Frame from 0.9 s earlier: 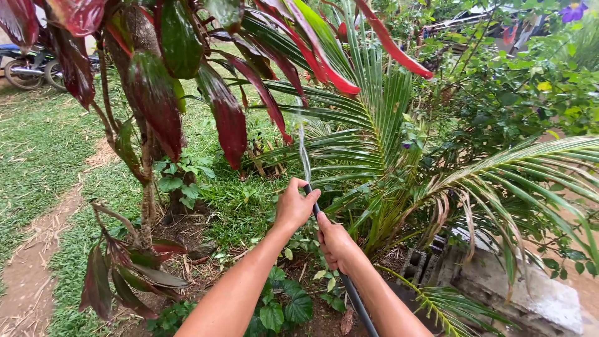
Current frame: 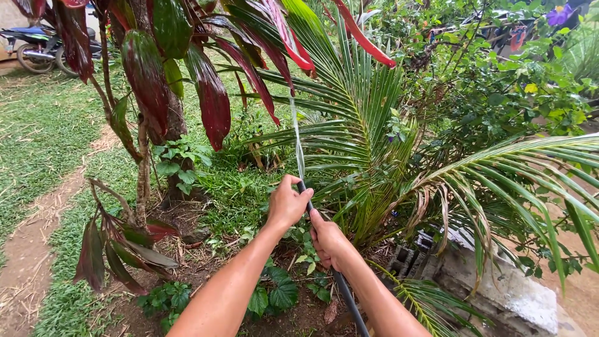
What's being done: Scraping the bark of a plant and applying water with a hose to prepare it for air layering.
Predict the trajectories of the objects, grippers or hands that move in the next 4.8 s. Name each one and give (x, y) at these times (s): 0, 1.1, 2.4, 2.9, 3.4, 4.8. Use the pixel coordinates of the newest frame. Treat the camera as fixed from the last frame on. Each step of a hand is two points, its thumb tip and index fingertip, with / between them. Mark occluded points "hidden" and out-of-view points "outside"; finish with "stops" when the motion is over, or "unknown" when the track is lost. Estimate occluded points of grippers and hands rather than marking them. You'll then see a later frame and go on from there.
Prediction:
black garden hose: (339, 279) (337, 286) (375, 314) (408, 336) outside outside
left hand: (311, 191)/(299, 184) (308, 197)/(294, 191) (379, 219)/(369, 204) (418, 241)/(408, 222) (450, 252)/(440, 237) (444, 268)/(441, 263)
right hand: (314, 210)/(318, 238) (310, 215)/(315, 243) (374, 238)/(363, 247) (410, 249)/(406, 249) (441, 264)/(461, 238) (461, 296)/(458, 263)

